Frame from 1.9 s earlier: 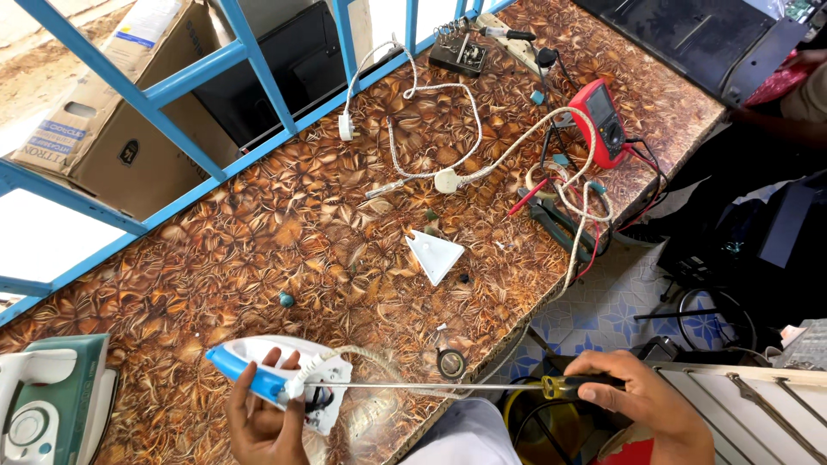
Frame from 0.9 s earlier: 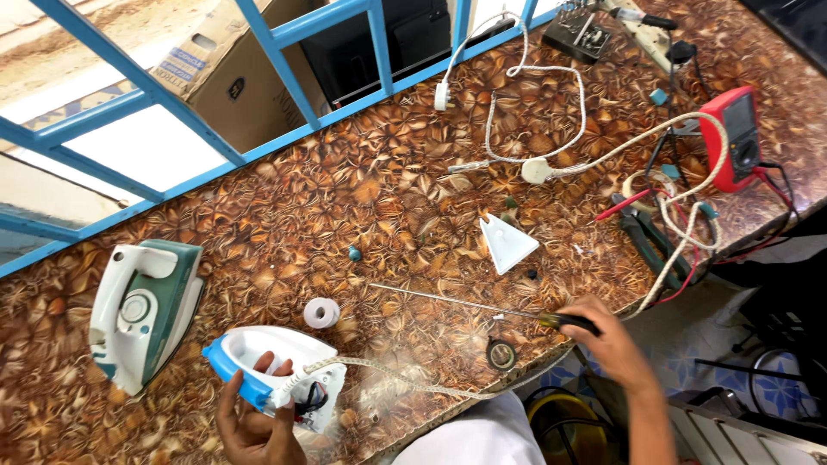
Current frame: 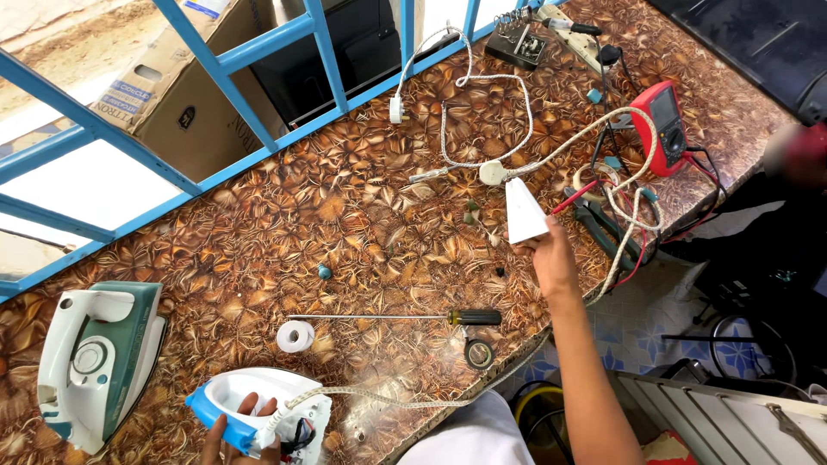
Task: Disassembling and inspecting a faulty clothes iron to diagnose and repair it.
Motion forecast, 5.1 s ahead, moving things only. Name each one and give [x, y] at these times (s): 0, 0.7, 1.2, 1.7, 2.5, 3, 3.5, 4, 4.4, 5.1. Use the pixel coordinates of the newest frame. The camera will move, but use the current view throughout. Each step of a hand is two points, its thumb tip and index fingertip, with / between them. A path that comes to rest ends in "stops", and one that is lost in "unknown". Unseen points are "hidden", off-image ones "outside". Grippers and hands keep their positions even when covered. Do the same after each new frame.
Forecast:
blue and white clothes iron: [261, 411] [271, 408] [292, 409] [349, 414] [377, 443] [370, 431] [369, 427] [382, 438] [375, 436] [373, 429]
white triangular plastic cover: [523, 214] [517, 225] [520, 227] stops
left hand: [273, 434]/[227, 414] [281, 431]/[238, 407] [300, 430]/[245, 401] [350, 423]/[308, 377] [374, 435]/[359, 360] [368, 426]/[358, 347] [368, 436]/[356, 354] [366, 446]/[367, 372] stops
right hand: [543, 222]/[527, 216] [520, 241]/[524, 233] [506, 255]/[518, 239] [374, 430]/[378, 369] [375, 428]/[369, 384] [378, 409]/[375, 373] [378, 407]/[378, 366] [384, 403]/[383, 363] [387, 423]/[387, 352] [387, 418]/[384, 361]

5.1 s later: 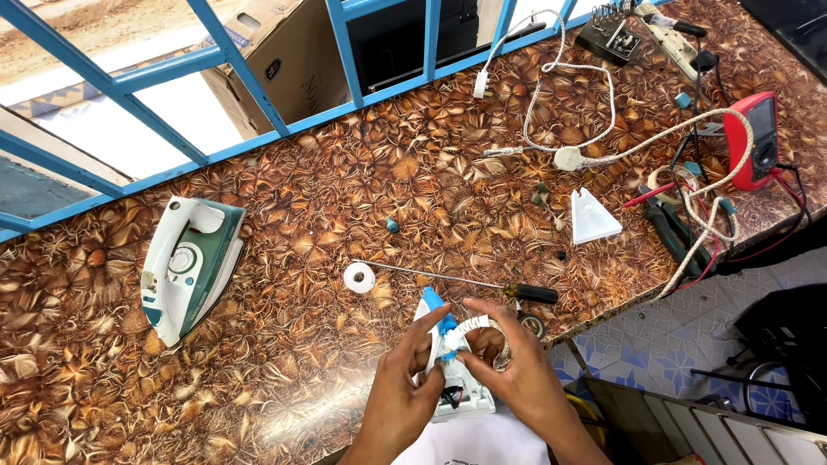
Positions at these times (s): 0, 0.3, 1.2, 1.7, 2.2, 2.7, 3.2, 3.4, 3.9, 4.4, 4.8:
blue and white clothes iron: [448, 359] [449, 357] [450, 355] [454, 357] [454, 357] [453, 359] [452, 358] [452, 357] [449, 357] [446, 355] [404, 333]
left hand: [438, 368]/[453, 309] [434, 366]/[446, 306] [438, 360]/[447, 310] [449, 358]/[450, 308] [448, 364]/[450, 308] [444, 364]/[452, 315] [445, 364]/[453, 316] [446, 363]/[454, 316] [442, 363]/[451, 314] [443, 368]/[444, 314] [412, 364]/[404, 329]
right hand: [461, 354]/[464, 303] [456, 358]/[462, 297] [455, 353]/[483, 347] [461, 349]/[490, 348] [462, 353]/[484, 340] [459, 355]/[478, 344] [459, 356]/[469, 332] [459, 353]/[468, 332] [453, 355]/[465, 327] [449, 356]/[460, 329] [473, 317]/[468, 306]

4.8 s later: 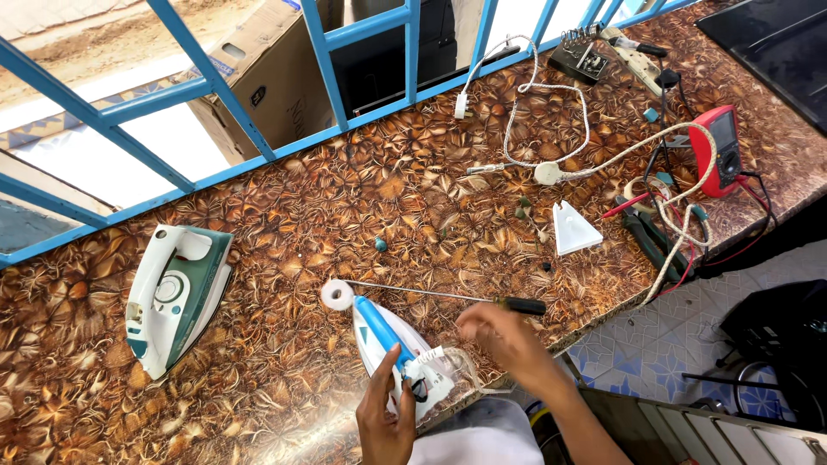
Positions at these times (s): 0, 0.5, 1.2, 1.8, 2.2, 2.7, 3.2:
blue and white clothes iron: [397, 351] [388, 337] [401, 341] stops
long screwdriver with black and yellow handle: [442, 294] [450, 280] [637, 274] [661, 288] [629, 304] [591, 321] [584, 335]
left hand: [406, 383]/[397, 348] [411, 385]/[394, 344] [436, 235]/[443, 229] [459, 222]/[458, 226] [469, 225]/[476, 217] [422, 253]/[428, 246] [416, 270]/[425, 263]
right hand: [464, 332]/[459, 322] [523, 311]/[521, 287] [745, 348]/[737, 343] [752, 357]/[744, 353] [740, 364]/[724, 361] [716, 369]/[700, 364] [707, 388]/[697, 379]

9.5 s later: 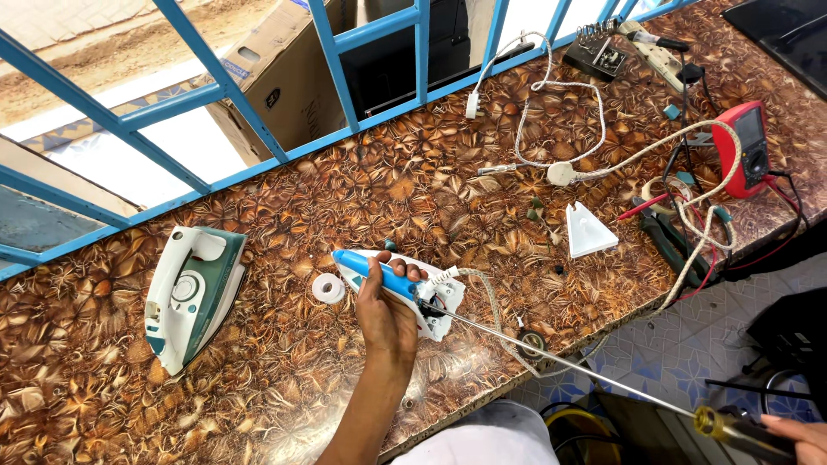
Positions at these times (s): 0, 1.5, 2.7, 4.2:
blue and white clothes iron: [399, 289] [403, 294] [389, 297] [205, 446]
long screwdriver with black and yellow handle: [612, 382] [617, 387] hidden [399, 256]
white tape roll: [328, 288] [328, 288] [328, 288] [343, 217]
left hand: [372, 261]/[386, 255] [376, 266]/[389, 260] [371, 288]/[381, 305] outside

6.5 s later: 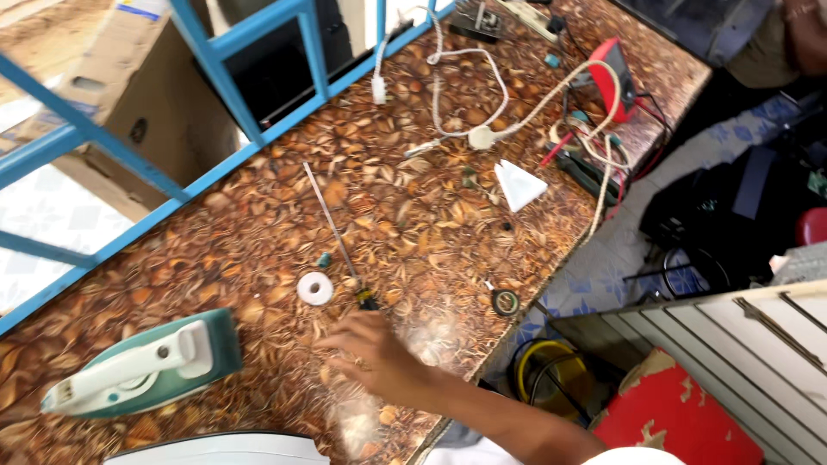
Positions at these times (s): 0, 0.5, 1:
black tape roll: [504, 302] [486, 319] [493, 292]
right hand: [331, 357]/[317, 339] [483, 338]/[488, 298] [493, 306]/[493, 270]

